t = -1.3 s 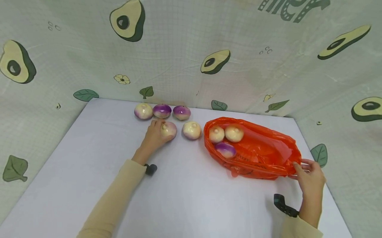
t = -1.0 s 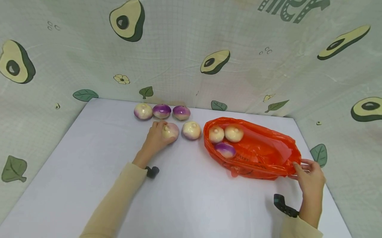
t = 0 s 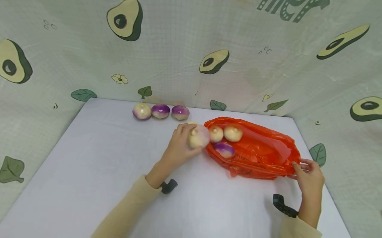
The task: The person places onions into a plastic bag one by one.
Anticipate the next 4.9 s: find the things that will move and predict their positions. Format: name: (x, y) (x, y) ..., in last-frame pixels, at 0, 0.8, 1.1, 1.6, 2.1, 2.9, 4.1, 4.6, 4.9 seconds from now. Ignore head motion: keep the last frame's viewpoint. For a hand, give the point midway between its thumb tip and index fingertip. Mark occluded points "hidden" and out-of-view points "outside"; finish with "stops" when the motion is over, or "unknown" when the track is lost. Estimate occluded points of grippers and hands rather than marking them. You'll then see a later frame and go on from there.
pale pinkish-white onion: (199, 137) (240, 146) (245, 148) (246, 154) (247, 156) (244, 155) stops
left hand: (200, 138) (243, 147) (249, 149) (251, 153) (250, 155) (245, 146) (200, 127) (192, 130) (190, 130)

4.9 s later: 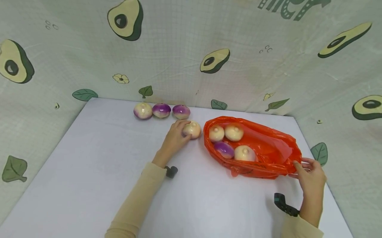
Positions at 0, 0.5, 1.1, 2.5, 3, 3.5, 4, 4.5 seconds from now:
cream and purple onion: (192, 130) (192, 130) (193, 130) (192, 135) (190, 138) (188, 137) (190, 132) (197, 132)
left hand: (191, 129) (193, 129) (195, 130) (193, 135) (191, 139) (189, 138) (192, 133) (197, 132)

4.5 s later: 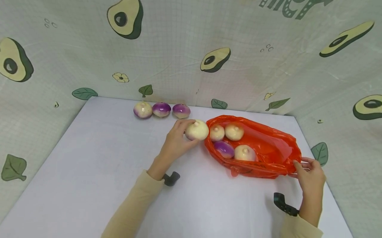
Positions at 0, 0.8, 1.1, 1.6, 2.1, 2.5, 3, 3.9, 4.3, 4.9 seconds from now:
cream and purple onion: (197, 131) (213, 133) (221, 136) (232, 140) (237, 142) (241, 143) (245, 144) stops
left hand: (198, 131) (216, 133) (224, 137) (236, 140) (242, 140) (244, 142) (244, 148) (242, 142) (235, 135) (208, 123)

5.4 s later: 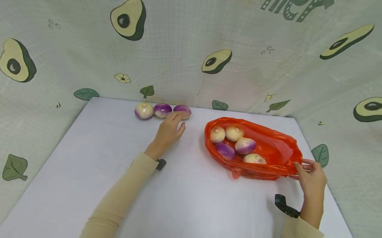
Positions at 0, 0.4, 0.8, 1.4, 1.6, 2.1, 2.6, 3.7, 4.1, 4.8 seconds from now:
deep purple and white onion: (162, 110) (162, 110) (165, 110) (165, 110) (165, 110) (166, 111) (165, 114) (166, 126) (168, 130) (172, 135)
left hand: (186, 119) (175, 115) (168, 112) (167, 109) (167, 109) (167, 109) (167, 111) (167, 124) (169, 128) (173, 134)

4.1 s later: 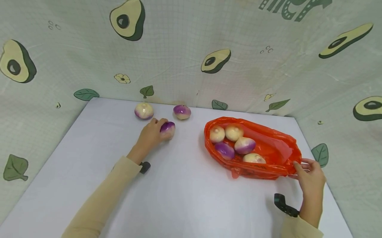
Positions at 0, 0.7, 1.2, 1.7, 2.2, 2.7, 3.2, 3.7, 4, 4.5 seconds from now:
deep purple and white onion: (167, 130) (172, 135) (194, 133) (232, 141) (266, 145) (276, 154) (271, 157) (270, 161) (271, 161) (267, 160)
left hand: (168, 128) (173, 133) (195, 135) (233, 141) (270, 145) (281, 152) (278, 158) (269, 163) (267, 164) (263, 151)

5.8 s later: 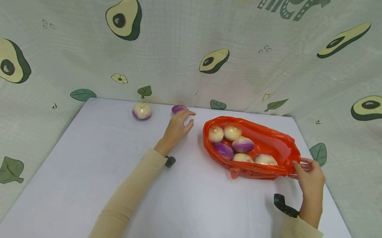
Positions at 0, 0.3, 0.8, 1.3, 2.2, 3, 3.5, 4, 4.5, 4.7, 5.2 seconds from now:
light purple onion: (179, 110) (179, 110) (182, 112) (182, 112) (183, 112) (183, 116) (183, 122) (182, 126) (181, 131) (180, 132) (181, 135)
left hand: (194, 117) (187, 114) (185, 112) (186, 111) (186, 111) (185, 115) (185, 121) (184, 126) (183, 131) (182, 132) (183, 134)

